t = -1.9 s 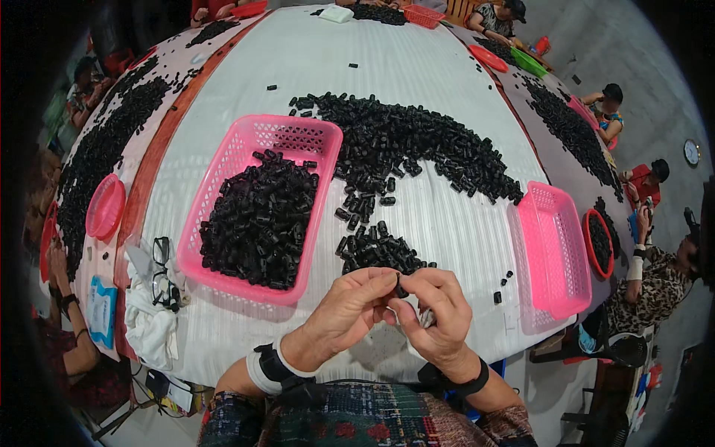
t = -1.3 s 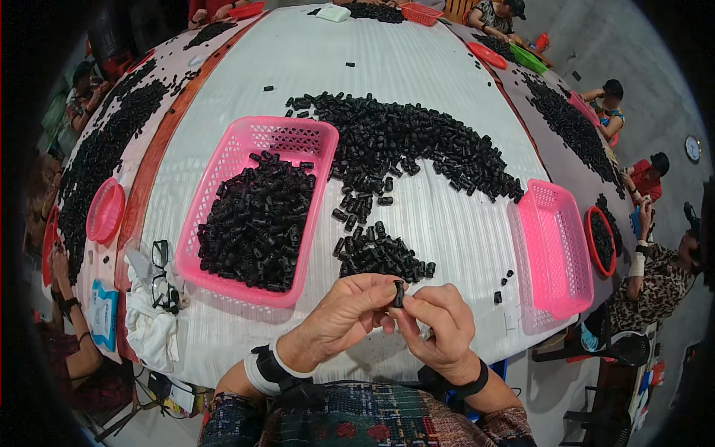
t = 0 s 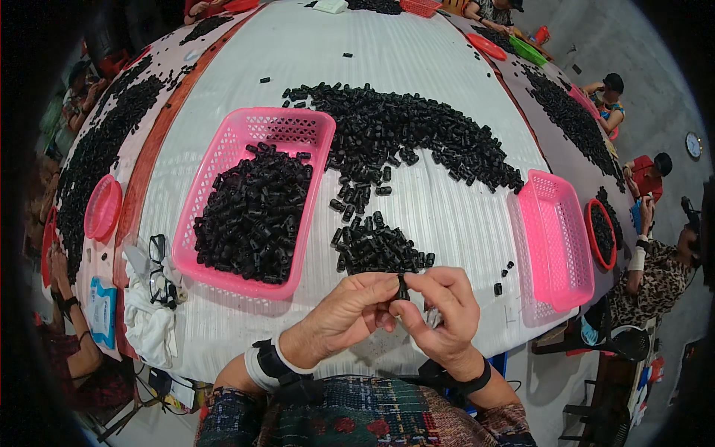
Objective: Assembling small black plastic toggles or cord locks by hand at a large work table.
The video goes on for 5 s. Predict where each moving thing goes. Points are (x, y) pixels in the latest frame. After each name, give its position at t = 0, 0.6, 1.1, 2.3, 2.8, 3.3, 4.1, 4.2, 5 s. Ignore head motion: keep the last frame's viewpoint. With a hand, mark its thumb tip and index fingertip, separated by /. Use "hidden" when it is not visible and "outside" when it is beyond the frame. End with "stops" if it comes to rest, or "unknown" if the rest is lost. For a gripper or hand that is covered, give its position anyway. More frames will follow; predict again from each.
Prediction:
small metal hand tool: (430, 317) (427, 331) (424, 335) (408, 294) (409, 290) (410, 287) (427, 327) (428, 328) (425, 334)
right hand: (396, 305)/(411, 275) (397, 307)/(410, 290) (399, 309)/(409, 292) (413, 283)/(416, 288) (403, 291)/(410, 296) (414, 280)/(418, 287) (408, 299)/(417, 281) (409, 300)/(418, 282) (396, 314)/(411, 305)

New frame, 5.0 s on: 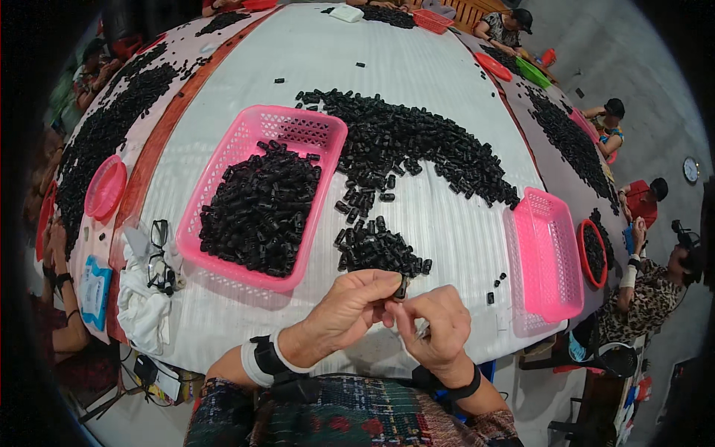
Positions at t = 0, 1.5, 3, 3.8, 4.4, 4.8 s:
small metal hand tool: (422, 331) (435, 319) (368, 305) (396, 305) (427, 305) (417, 324)
left hand: (391, 276)/(401, 284) (400, 281)/(409, 290) (272, 185)/(295, 180) (392, 277)/(399, 272) (386, 271)/(397, 277) (384, 275)/(396, 278)
right hand: (395, 311)/(410, 303) (404, 308)/(422, 282) (380, 304)/(372, 291) (409, 278)/(406, 277) (394, 293)/(405, 261) (400, 301)/(405, 277)

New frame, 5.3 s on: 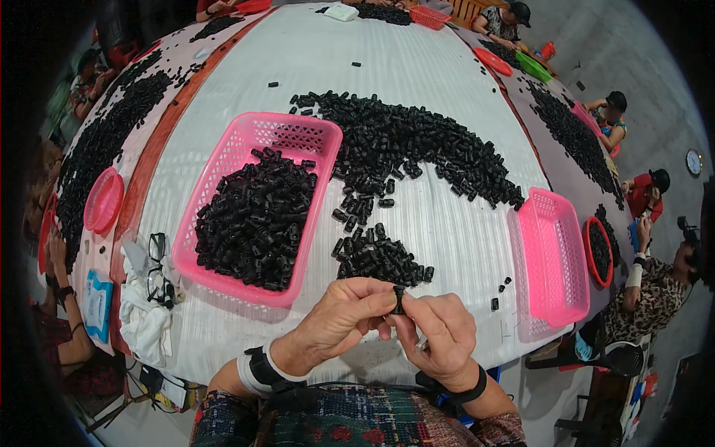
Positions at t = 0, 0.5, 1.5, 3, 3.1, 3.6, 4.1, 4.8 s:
black plastic toggle: (398, 299) (397, 297) (399, 302) (406, 305) (406, 307) (403, 307) (411, 308) (408, 293)
small metal hand tool: (422, 343) (420, 348) (406, 301) (435, 320) (435, 325) (426, 347) (433, 347) (418, 323)
left hand: (387, 294)/(402, 297) (388, 292)/(403, 294) (390, 293)/(401, 299) (398, 292)/(411, 305) (396, 295)/(411, 309) (393, 295)/(407, 304) (402, 296)/(414, 301) (398, 287)/(411, 288)
right hand: (400, 315)/(409, 297) (397, 322)/(408, 310) (407, 294)/(417, 299) (396, 324)/(407, 285) (395, 327)/(407, 285) (400, 322)/(411, 302) (411, 319)/(419, 300) (407, 306)/(414, 279)

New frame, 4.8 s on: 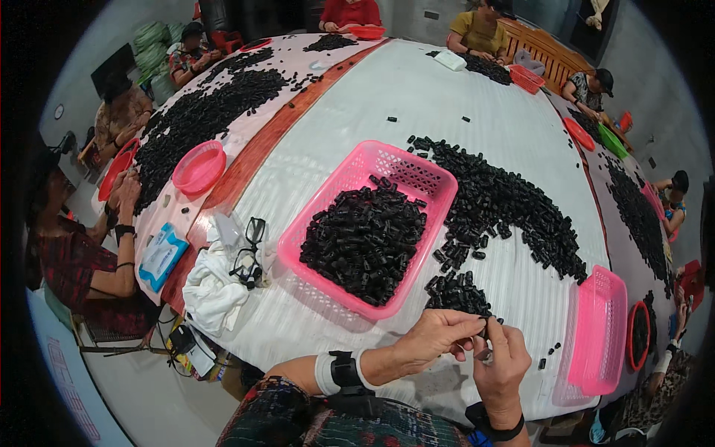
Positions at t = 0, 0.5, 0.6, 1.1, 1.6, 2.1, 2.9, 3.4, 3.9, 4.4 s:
black plastic toggle: (484, 330) (473, 295) (466, 287) (475, 318) (473, 316) (477, 328) stops
small metal hand tool: (485, 356) (490, 344) (493, 350) (481, 354) (474, 351) (501, 336) (481, 332) stops
left hand: (478, 323)/(485, 327) (466, 294)/(474, 298) (461, 280)/(471, 282) (468, 310)/(475, 315) (467, 310)/(474, 312) (471, 318)/(481, 328) stops
right hand: (479, 341)/(493, 319) (483, 328)/(490, 323) (484, 335)/(490, 330) (471, 334)/(485, 312) (470, 337)/(484, 310) (498, 336)/(496, 331) (487, 329)/(489, 335) (484, 328)/(488, 334) (488, 329)/(487, 334) (490, 326)/(488, 333)

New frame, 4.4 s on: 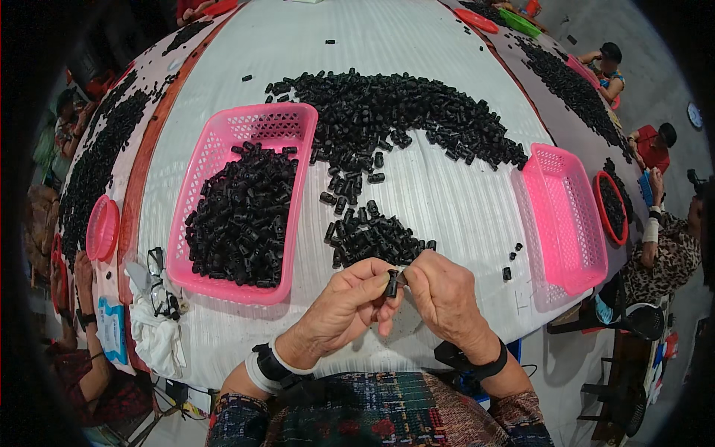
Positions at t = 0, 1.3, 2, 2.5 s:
black plastic toggle: (392, 284) (397, 282) (416, 324) (398, 288)
small metal hand tool: (401, 277) (405, 275) (445, 314) hidden
left hand: (382, 274)/(397, 277) (388, 274)/(401, 279) (410, 312)/(424, 319) (389, 274)/(400, 283)
right hand: (411, 268)/(413, 275) (409, 280)/(415, 284) (410, 335)/(412, 306) (430, 264)/(429, 263)

